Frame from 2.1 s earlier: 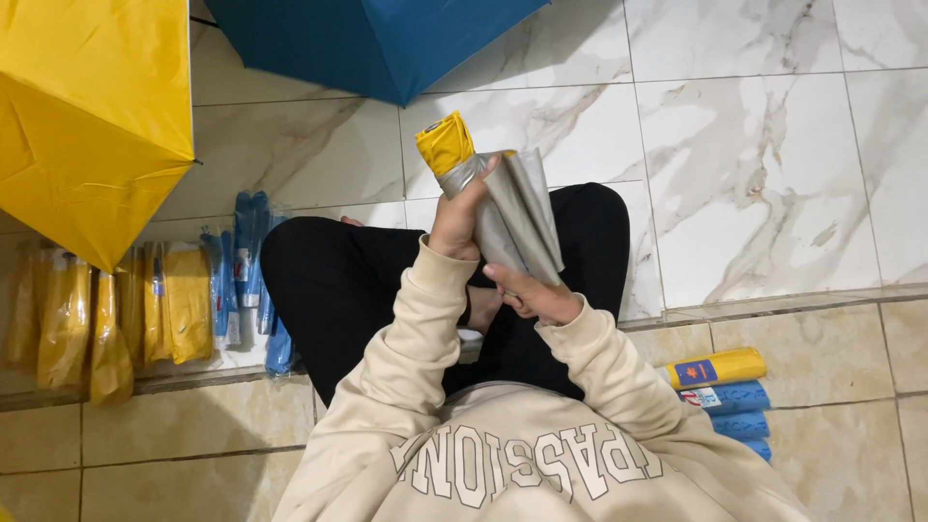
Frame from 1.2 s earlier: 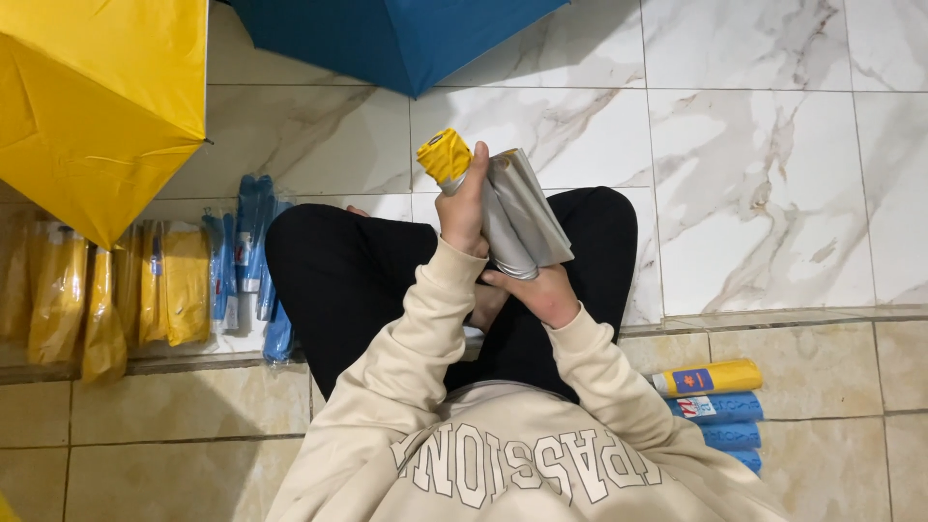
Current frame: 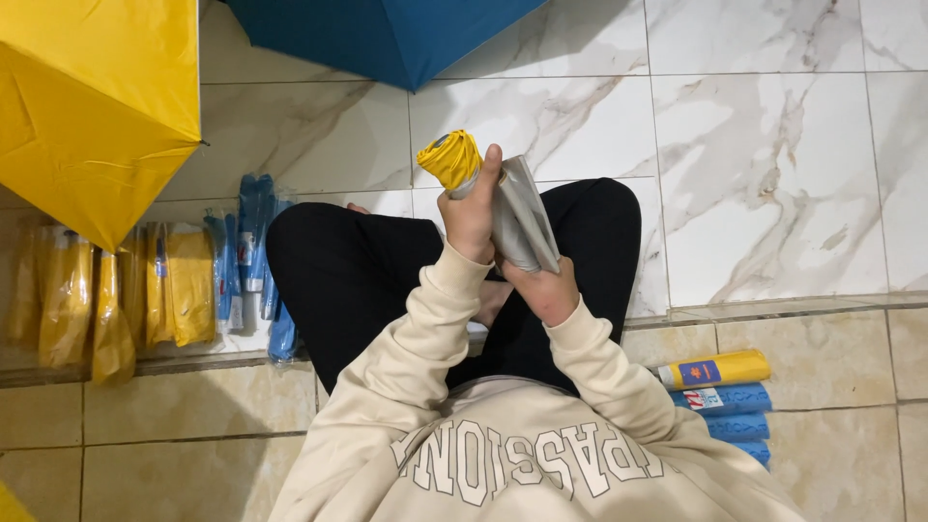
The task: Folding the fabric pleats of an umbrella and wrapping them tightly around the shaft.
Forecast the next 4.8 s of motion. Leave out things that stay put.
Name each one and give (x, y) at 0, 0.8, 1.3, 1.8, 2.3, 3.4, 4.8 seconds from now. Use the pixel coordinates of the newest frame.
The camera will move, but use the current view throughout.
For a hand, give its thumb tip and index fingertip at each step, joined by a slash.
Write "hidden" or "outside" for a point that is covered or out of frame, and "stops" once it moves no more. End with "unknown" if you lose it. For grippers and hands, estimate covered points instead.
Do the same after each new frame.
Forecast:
yellow and silver folding umbrella: (499, 207) (506, 209) (506, 209) (507, 207) (510, 206) (510, 209) (484, 221)
left hand: (503, 146)/(486, 164) (525, 153)/(504, 167) (494, 161)/(494, 169) (506, 207)/(442, 178) (504, 208)/(478, 211) (490, 219)/(494, 227) (510, 248)/(478, 217)
right hand: (490, 254)/(513, 260) (506, 265)/(536, 244) (510, 250)/(520, 270) (510, 250)/(523, 259) (509, 253)/(524, 264) (510, 262)/(524, 266) (511, 288)/(524, 308)

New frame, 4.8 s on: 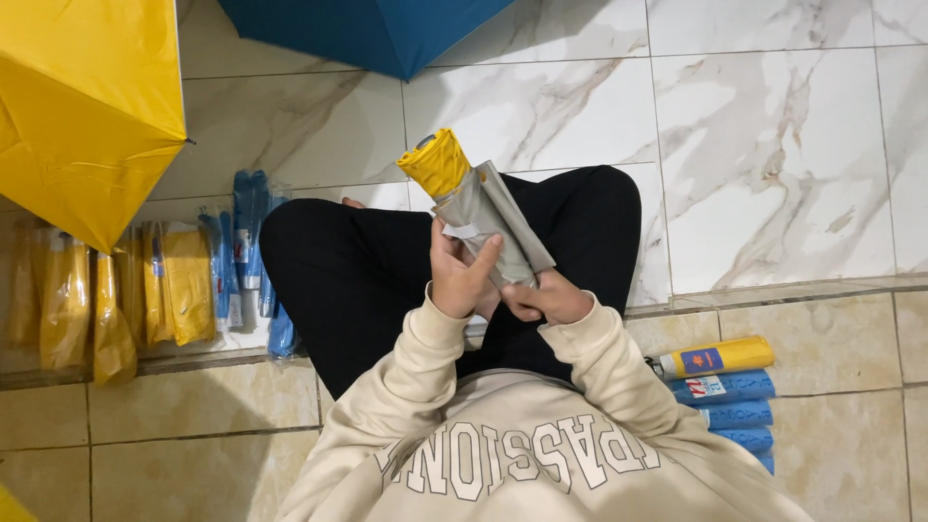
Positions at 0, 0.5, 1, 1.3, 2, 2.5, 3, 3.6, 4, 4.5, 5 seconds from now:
yellow and silver folding umbrella: (477, 216) (465, 224) (460, 231) (450, 234) (454, 227) (474, 216) (485, 211) (493, 216) (490, 227) (477, 231) (486, 230)
left hand: (504, 243)/(471, 212) (485, 246)/(442, 207) (477, 245)/(429, 206) (469, 245)/(418, 206) (482, 236)/(442, 229) (441, 228)/(464, 224) (471, 236)/(470, 249) (482, 238)/(483, 246) (490, 256)/(485, 260) stops
right hand: (506, 284)/(519, 304) (514, 263)/(498, 249) (506, 262)/(493, 239) (505, 274)/(495, 268) (496, 264)/(502, 299) (501, 250)/(509, 264) (502, 268)/(529, 291) (506, 286)/(546, 302) (514, 307)/(557, 321) (527, 297)/(510, 278) (504, 286)/(511, 274)

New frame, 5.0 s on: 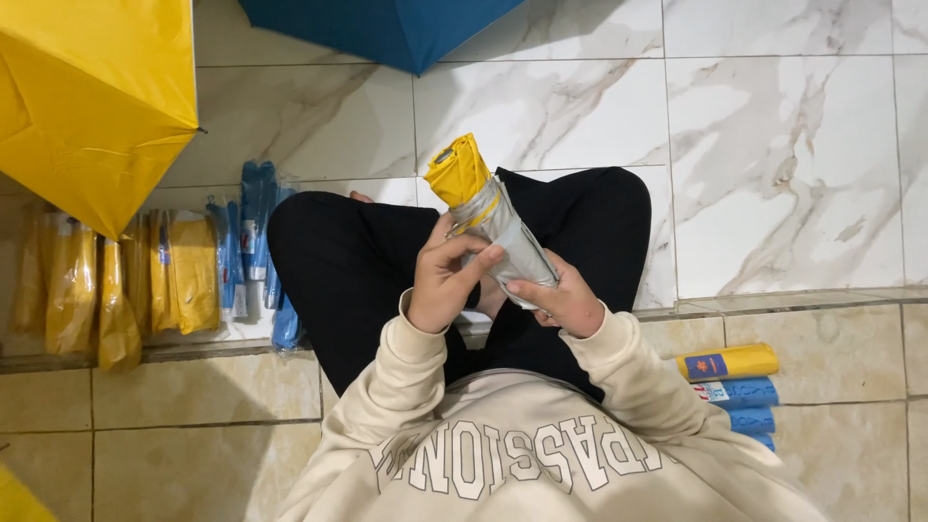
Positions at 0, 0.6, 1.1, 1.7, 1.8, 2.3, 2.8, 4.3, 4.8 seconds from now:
yellow and silver folding umbrella: (494, 225) (502, 213) (495, 226) (497, 217) (500, 214) (504, 223) (509, 225) (458, 237) (497, 202)
left hand: (501, 251)/(495, 257) (496, 238)/(493, 246) (496, 248)/(490, 265) (512, 247)/(508, 252) (505, 244)/(502, 249) (504, 254)/(497, 252) (497, 255)/(484, 249) (427, 220)/(444, 198) (477, 213)/(469, 209)
right hand: (511, 282)/(518, 269) (508, 288)/(534, 286) (516, 311)/(533, 311) (499, 270)/(535, 240) (503, 269)/(538, 238) (512, 297)/(526, 259) (517, 303)/(525, 262) (510, 290)/(491, 272) (515, 280)/(516, 241)

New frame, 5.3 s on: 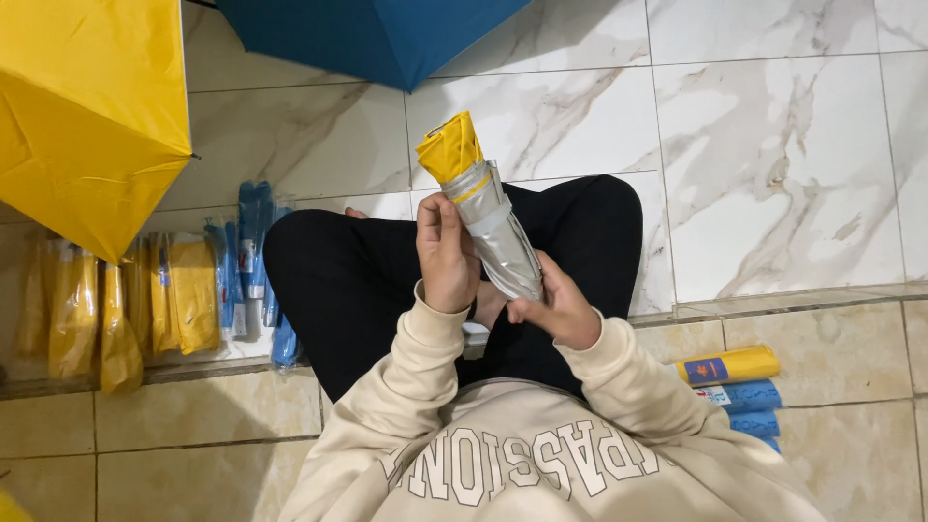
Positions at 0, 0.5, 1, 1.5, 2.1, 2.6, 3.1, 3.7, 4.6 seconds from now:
yellow and silver folding umbrella: (484, 212) (486, 216) (494, 214) (440, 289) (486, 220) (498, 214) (500, 215) (496, 216) (497, 223)
left hand: (444, 203)/(453, 204) (464, 220)/(459, 206) (468, 214)/(468, 223) (409, 202)/(420, 197) (454, 203)/(443, 168) (483, 210)/(467, 195) (485, 203)/(477, 202) (461, 204)/(467, 206) (444, 200)/(449, 189)
right hand: (506, 300)/(508, 245) (519, 275)/(507, 275) (518, 299)/(512, 284) (482, 375)/(481, 285) (533, 285)/(501, 257) (511, 306)/(522, 235) (532, 273)/(531, 233) (511, 297)/(518, 237) (530, 302)/(530, 232)

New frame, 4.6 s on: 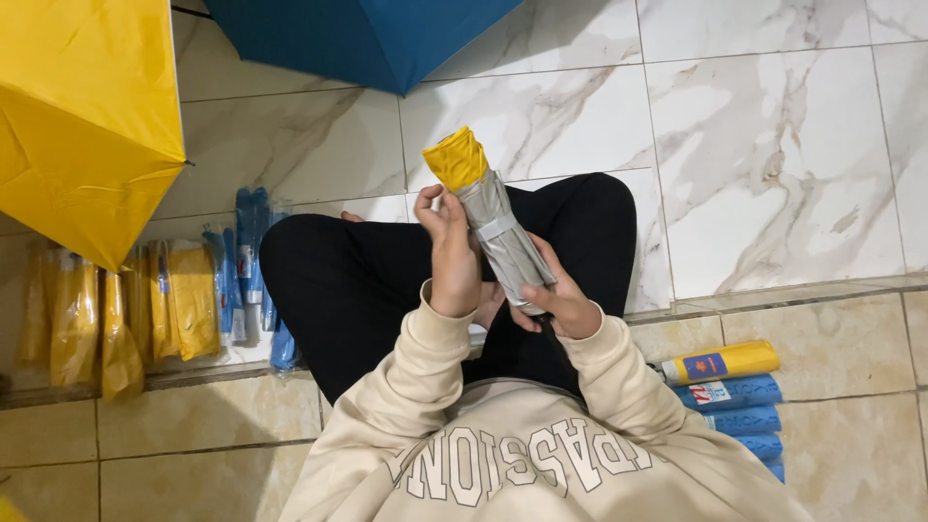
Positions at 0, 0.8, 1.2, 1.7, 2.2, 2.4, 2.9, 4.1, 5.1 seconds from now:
left hand: (437, 198)/(442, 186) (476, 205)/(458, 204) (455, 207)/(451, 213) (437, 204)/(439, 202) (442, 196)/(439, 200) (454, 207)/(448, 210) (459, 200)/(443, 199) (453, 194)/(453, 203) (468, 202)/(464, 208)
right hand: (525, 298)/(524, 228) (502, 282)/(513, 233) (494, 298)/(497, 249) (494, 307)/(496, 253) (512, 270)/(500, 249) (498, 277)/(499, 249) (488, 280)/(500, 243) (521, 285)/(513, 242) (504, 294)/(520, 247)

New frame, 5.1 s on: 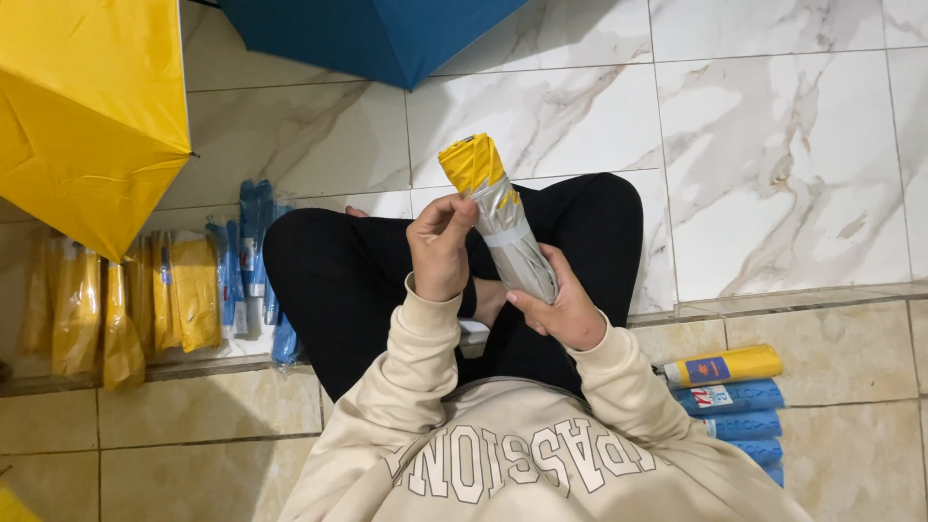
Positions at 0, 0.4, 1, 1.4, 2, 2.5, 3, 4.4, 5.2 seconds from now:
left hand: (474, 200)/(471, 207) (462, 192)/(464, 200) (476, 202)/(477, 205) (490, 197)/(481, 204) (469, 189)/(467, 200) (481, 197)/(483, 183) (495, 200)/(489, 191) (479, 231)/(428, 232) (458, 211)/(478, 214)
right hand: (509, 294)/(526, 246) (509, 298)/(526, 244) (518, 277)/(526, 225) (513, 283)/(528, 234) (509, 316)/(531, 235) (530, 284)/(526, 246) (539, 276)/(530, 246) (519, 301)/(522, 275) (528, 307)/(539, 261)

